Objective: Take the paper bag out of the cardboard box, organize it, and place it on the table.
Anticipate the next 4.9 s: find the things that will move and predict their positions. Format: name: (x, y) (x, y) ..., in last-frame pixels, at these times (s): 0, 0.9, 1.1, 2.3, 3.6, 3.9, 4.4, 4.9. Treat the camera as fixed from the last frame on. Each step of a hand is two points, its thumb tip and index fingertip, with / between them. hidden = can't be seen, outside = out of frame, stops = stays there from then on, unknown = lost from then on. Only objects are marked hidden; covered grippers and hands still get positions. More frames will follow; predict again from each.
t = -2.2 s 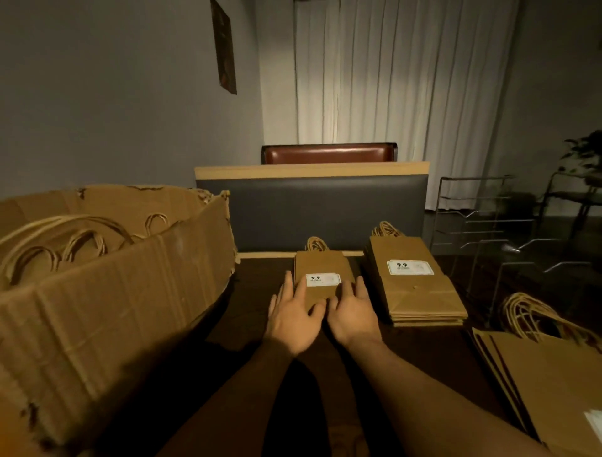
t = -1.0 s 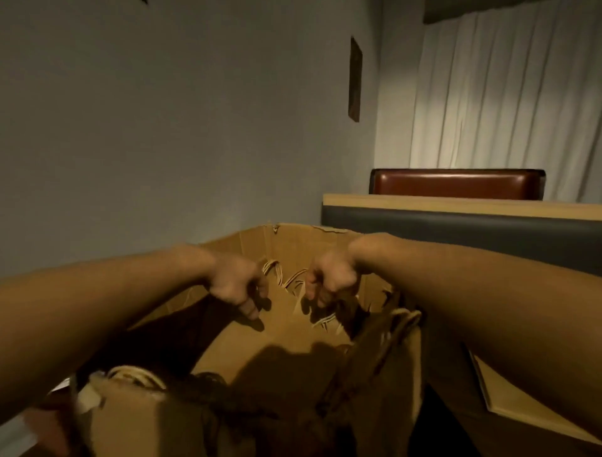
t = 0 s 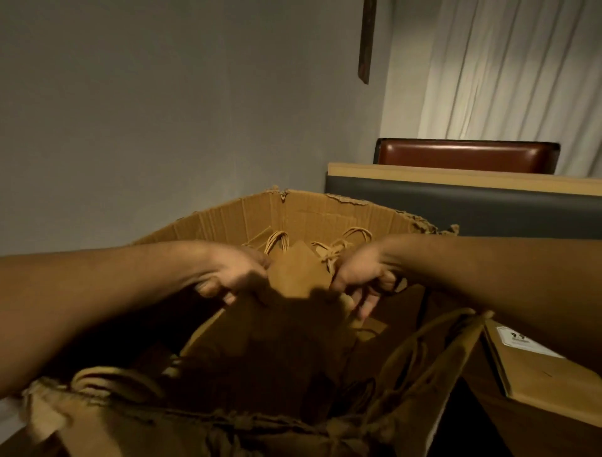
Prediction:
stack of small labeled paper bags: (546, 372) (546, 372) (546, 372) (546, 372) hidden hidden hidden (566, 392)
bunch of small brown paper bags: (277, 330) (500, 194) outside outside outside outside (554, 357) (565, 384)
left hand: (273, 305)/(276, 303) (503, 120)/(551, 46) outside outside/(575, 456) outside outside/(580, 429) (534, 377)/(508, 343) (552, 404)/(526, 364)
right hand: (328, 298)/(333, 304) (590, 148)/(549, 150) outside outside outside outside (598, 393)/(595, 386) outside

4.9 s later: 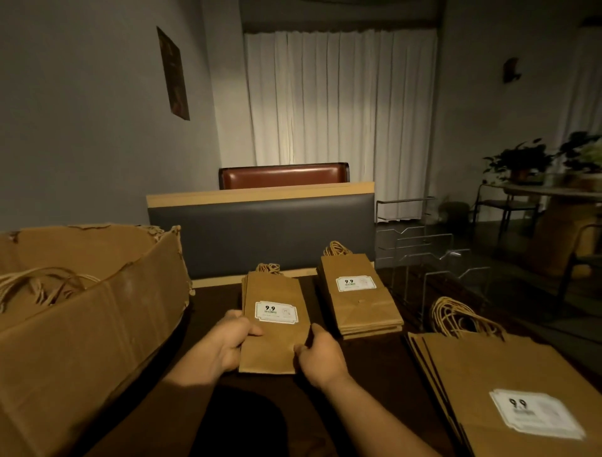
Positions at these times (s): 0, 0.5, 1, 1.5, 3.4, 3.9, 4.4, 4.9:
stack of small labeled paper bags: (271, 325) (275, 337) (269, 322) (284, 305) hidden (280, 308) stops
bunch of small brown paper bags: (275, 320) (277, 356) (269, 323) (284, 301) hidden (280, 303) stops
bunch of small brown paper bags: hidden hidden hidden hidden hidden hidden outside (83, 160)
left hand: (264, 337)/(258, 317) (266, 395)/(251, 359) (265, 371)/(251, 341) (274, 331)/(263, 287) unknown
right hand: (299, 342)/(305, 325) (296, 402)/(297, 354) (291, 381)/(298, 338) (298, 325)/(295, 306) unknown

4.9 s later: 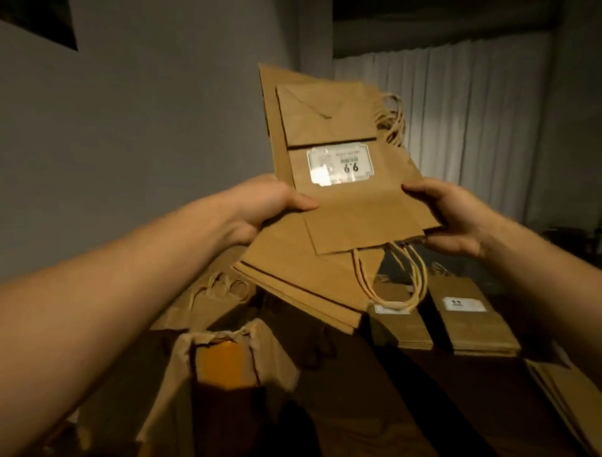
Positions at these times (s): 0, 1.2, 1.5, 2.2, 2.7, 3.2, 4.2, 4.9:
bunch of small brown paper bags: (334, 207) (406, 429) (408, 428) (413, 424) (394, 430) (402, 433) (426, 441) (415, 445)
large labeled brown paper bag: (282, 151) (394, 336) (468, 379) outside outside stops
left hand: (311, 203)/(312, 199) (357, 336)/(371, 346) (424, 358)/(427, 335) (487, 399)/(480, 368) (386, 416)/(370, 370) (391, 443)/(362, 391) (402, 398)/(414, 391) (395, 456)/(352, 379)
right hand: (392, 181)/(380, 180) (519, 320)/(496, 313) (544, 309)/(520, 296) outside (427, 423)/(430, 379) (479, 348)/(472, 334) (441, 420)/(422, 401) (475, 414)/(464, 389)

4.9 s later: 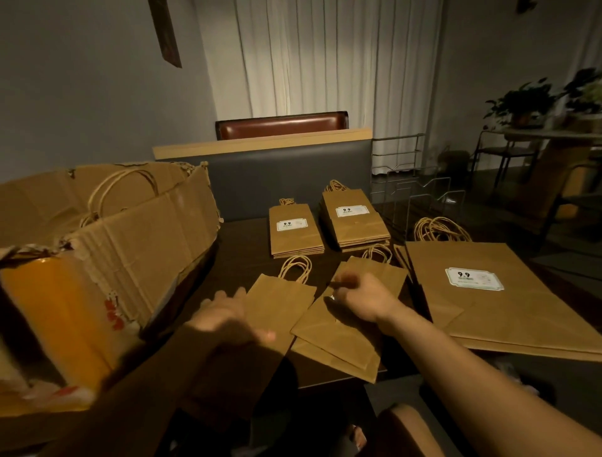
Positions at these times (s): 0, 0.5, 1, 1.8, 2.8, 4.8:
bunch of small brown paper bags: (301, 325) (297, 328) (358, 304) (327, 234) (290, 221) hidden
left hand: (277, 335)/(244, 286) (280, 259)/(287, 279) (340, 285)/(323, 273) (310, 244)/(306, 228) (284, 232)/(278, 218) (70, 207)/(77, 208)
right hand: (342, 287)/(338, 272) (266, 274)/(263, 289) (382, 291)/(383, 279) (353, 251)/(349, 241) (304, 227)/(299, 218) (120, 241)/(108, 242)

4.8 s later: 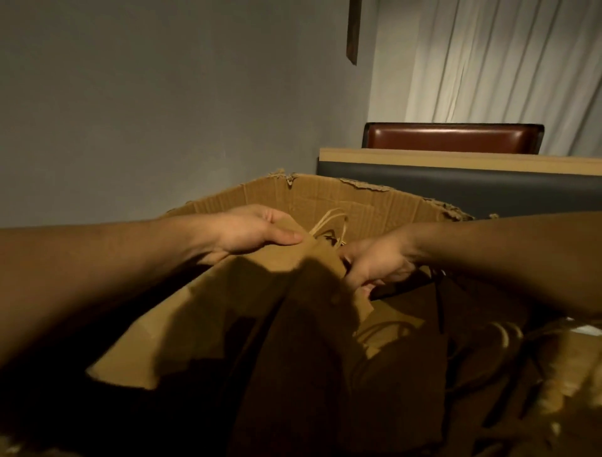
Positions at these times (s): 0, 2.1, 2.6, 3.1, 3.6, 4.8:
bunch of small brown paper bags: (254, 320) (299, 325) (446, 110) hidden outside outside
left hand: (300, 246)/(306, 249) (305, 257)/(299, 250) (444, 267)/(353, 144) unknown
right hand: (336, 301)/(324, 299) (380, 292)/(359, 297) (497, 129)/(476, 102) unknown

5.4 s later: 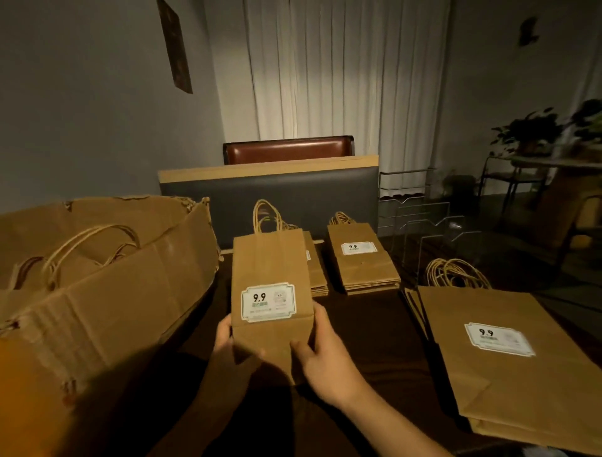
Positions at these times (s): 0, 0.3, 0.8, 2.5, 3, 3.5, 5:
bunch of small brown paper bags: (272, 303) (280, 220) (286, 248) hidden hidden hidden hidden
bunch of small brown paper bags: hidden hidden hidden hidden hidden (72, 329) (226, 184)
left hand: (281, 357)/(249, 312) (274, 256)/(255, 226) (285, 272)/(281, 261) unknown
right hand: (292, 335)/(295, 295) (305, 246)/(310, 218) (303, 268)/(304, 265) unknown

